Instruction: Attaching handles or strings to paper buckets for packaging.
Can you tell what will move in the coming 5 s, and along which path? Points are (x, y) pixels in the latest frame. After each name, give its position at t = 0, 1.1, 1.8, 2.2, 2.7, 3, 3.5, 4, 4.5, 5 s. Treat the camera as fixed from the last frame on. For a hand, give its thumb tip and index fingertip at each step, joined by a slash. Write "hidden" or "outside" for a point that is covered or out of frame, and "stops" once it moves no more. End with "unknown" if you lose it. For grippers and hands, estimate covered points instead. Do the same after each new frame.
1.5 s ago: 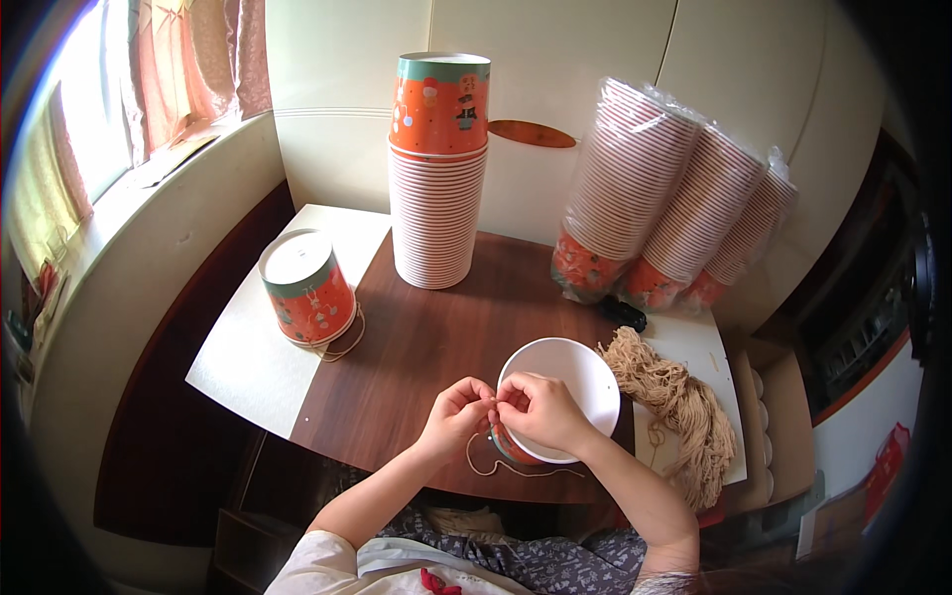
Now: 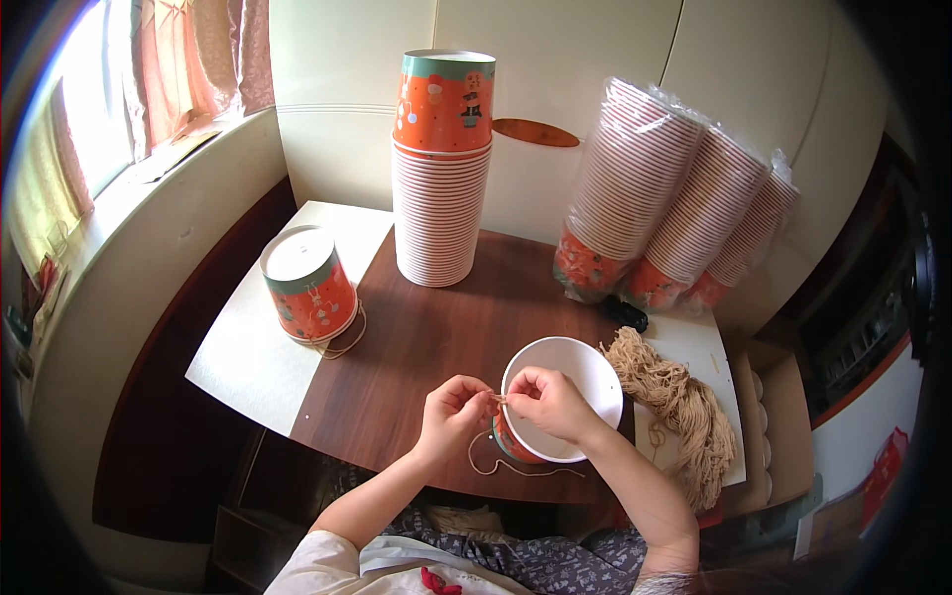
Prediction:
piece of beige twine: (488, 473) (487, 471) (488, 454) (489, 444) (487, 446) (486, 446) (486, 446) (484, 447) (483, 447) (472, 437)
right hand: (509, 398)/(510, 397) (499, 386)/(498, 382) (499, 377)/(500, 374) (500, 377)/(497, 377) (506, 378)/(507, 374) (512, 378)/(511, 375) (512, 375)/(514, 372) (514, 366)/(513, 364) (502, 379)/(501, 372) (500, 379)/(500, 375)

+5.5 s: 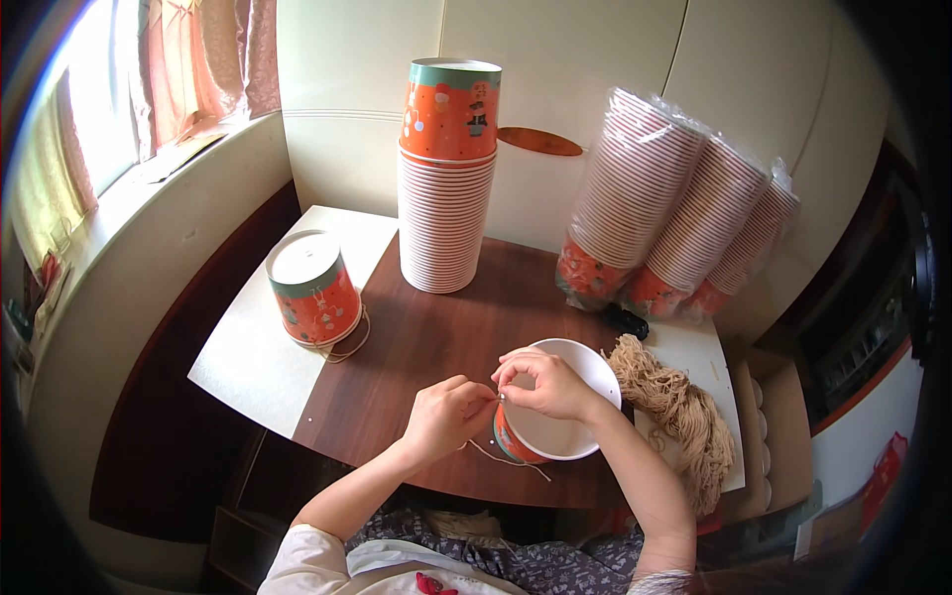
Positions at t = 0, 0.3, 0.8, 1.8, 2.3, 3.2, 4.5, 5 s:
orange paper bucket with white interior: (558, 402) (556, 402) (559, 401) (561, 405) (558, 400) (545, 381) (541, 384) (533, 376)
piece of beige twine: (476, 443) (476, 444) (484, 452) (485, 454) (473, 440) (457, 439) (455, 434) (445, 433)
left hand: (492, 404)/(487, 397) (491, 406)/(486, 401) (499, 418)/(492, 417) (494, 429)/(488, 426) (479, 423)/(474, 421) (499, 380)/(493, 378) stops
right hand: (506, 391)/(507, 389) (506, 390)/(509, 387) (511, 395)/(517, 391) (516, 393)/(517, 390) (511, 395)/(528, 385) (514, 419)/(524, 417) (499, 407)/(507, 404) (493, 415)/(497, 415)

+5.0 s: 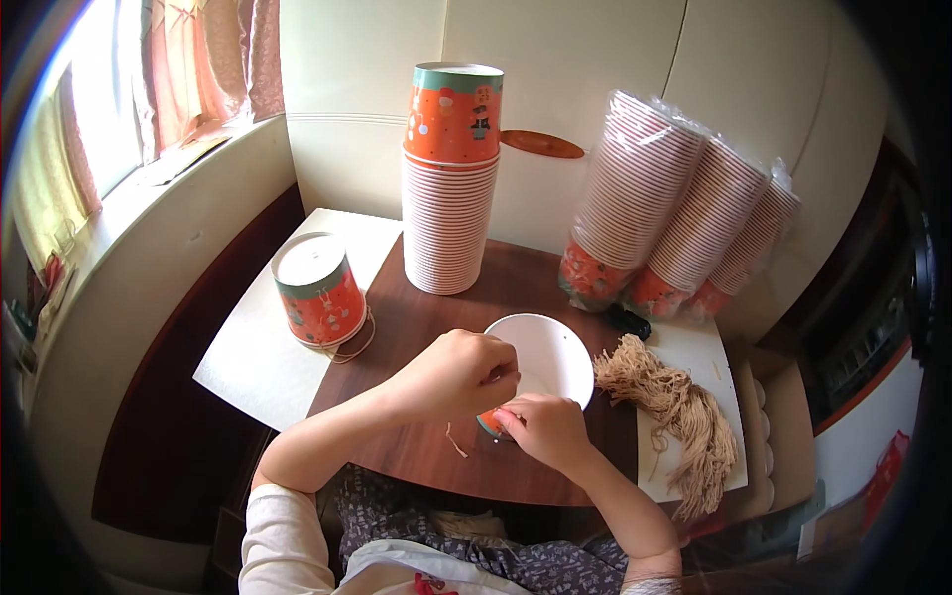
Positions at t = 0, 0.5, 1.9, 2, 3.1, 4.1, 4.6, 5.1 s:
orange paper bucket with white interior: (535, 375) (536, 374) (535, 373) (535, 373) (538, 375) (533, 369) (505, 352) (512, 361)
piece of beige twine: (449, 431) (482, 506) (483, 463) (484, 463) (483, 465) (486, 463) (497, 461) (497, 463)
left hand: (510, 379)/(501, 378) (470, 447)/(472, 437) (489, 417)/(491, 405) (489, 418)/(491, 406) (486, 418)/(488, 404) (492, 402)/(494, 394) (494, 402)/(492, 391) (491, 396)/(492, 385)
right hand: (497, 413)/(500, 414) (509, 401)/(507, 400) (503, 410)/(512, 405) (504, 410)/(512, 406) (504, 417)/(509, 403) (506, 409)/(514, 408) (519, 414)/(518, 410) (516, 417)/(520, 415)

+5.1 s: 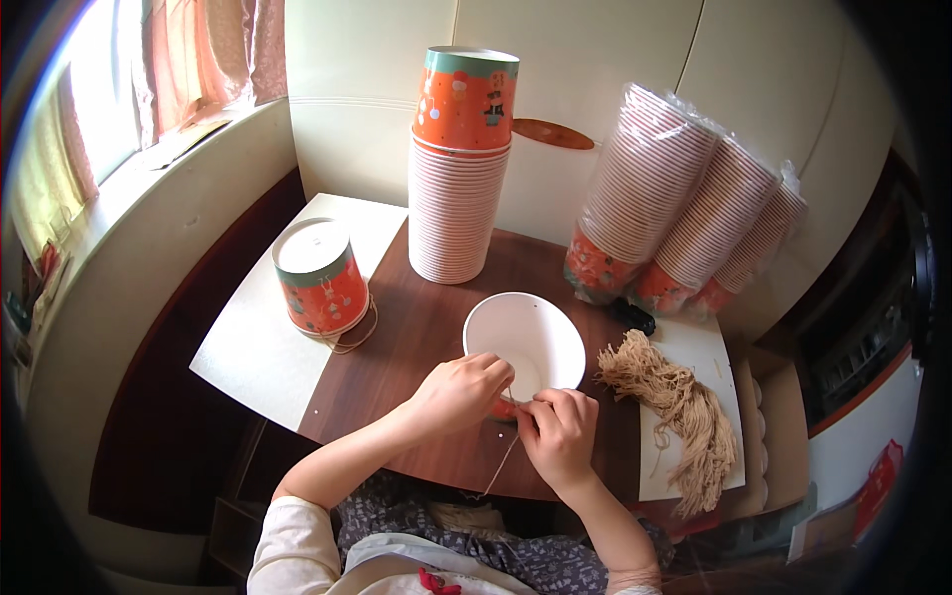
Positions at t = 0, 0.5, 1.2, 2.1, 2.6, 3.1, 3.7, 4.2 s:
orange paper bucket with white interior: (522, 354) (523, 380) (514, 424) (525, 409) (528, 414) (521, 422) stops
piece of beige twine: (504, 458) (544, 470) (600, 336) (505, 254) (436, 334) (411, 349) stops
left hand: (500, 390)/(501, 379) (478, 384)/(464, 381) (465, 369)/(473, 360) (473, 363)/(470, 357) (450, 367)/(456, 372) (445, 379)/(449, 381) (444, 395)/(443, 396) (452, 399)/(449, 394)
right hand: (525, 412)/(529, 410) (562, 486)/(564, 485) (684, 289)/(679, 299) (546, 166)/(547, 170) (464, 329)/(458, 306) (480, 389)/(474, 380) stops

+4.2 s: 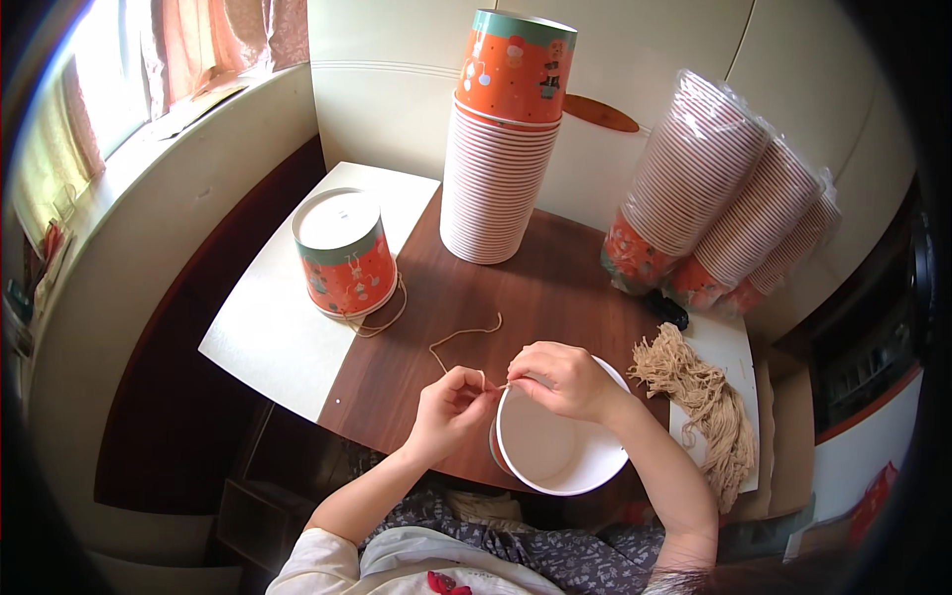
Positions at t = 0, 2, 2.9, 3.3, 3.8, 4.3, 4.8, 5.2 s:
orange paper bucket with white interior: (561, 424) (560, 426) (564, 428) (563, 438) (563, 447) (559, 444) stops
piece of beige twine: (442, 341) (443, 341) (444, 341) (444, 341) (445, 341) (446, 341) (499, 329) (500, 323)
left hand: (488, 393)/(485, 388) (494, 405)/(503, 391) (502, 393)/(501, 387) (506, 393)/(503, 384) (507, 399)/(510, 389) (504, 390)/(499, 381) (511, 385)/(503, 373) (515, 380)/(501, 368)

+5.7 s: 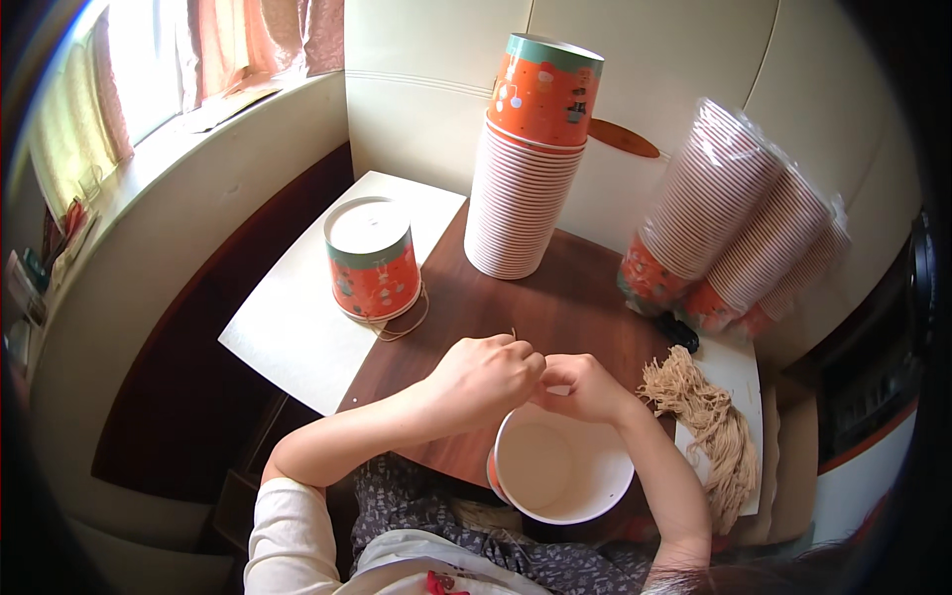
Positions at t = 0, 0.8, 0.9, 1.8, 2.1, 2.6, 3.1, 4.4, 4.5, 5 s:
orange paper bucket with white interior: (561, 452) (575, 458) (583, 466) (604, 454) (604, 454) (600, 461) (601, 465) (587, 488) (586, 485) (600, 457)
piece of beige twine: (515, 333) (484, 409) (482, 407) (462, 421) stops
left hand: (532, 386)/(521, 372) (520, 458)/(512, 447) (528, 471)/(523, 464) (556, 431)/(557, 423) (557, 430)/(563, 430) (562, 430)/(562, 438) (561, 435)/(564, 441) (558, 432)/(562, 438) (558, 430)/(562, 436) (553, 444)/(561, 428)
right hand: (531, 400)/(529, 389) (538, 367)/(540, 366) (535, 383)/(539, 378) (577, 433)/(577, 423) (578, 437)/(578, 427) (583, 441)/(573, 433) (579, 434)/(581, 429) (576, 439)/(573, 434) (573, 441)/(571, 433) (578, 436)/(576, 414)

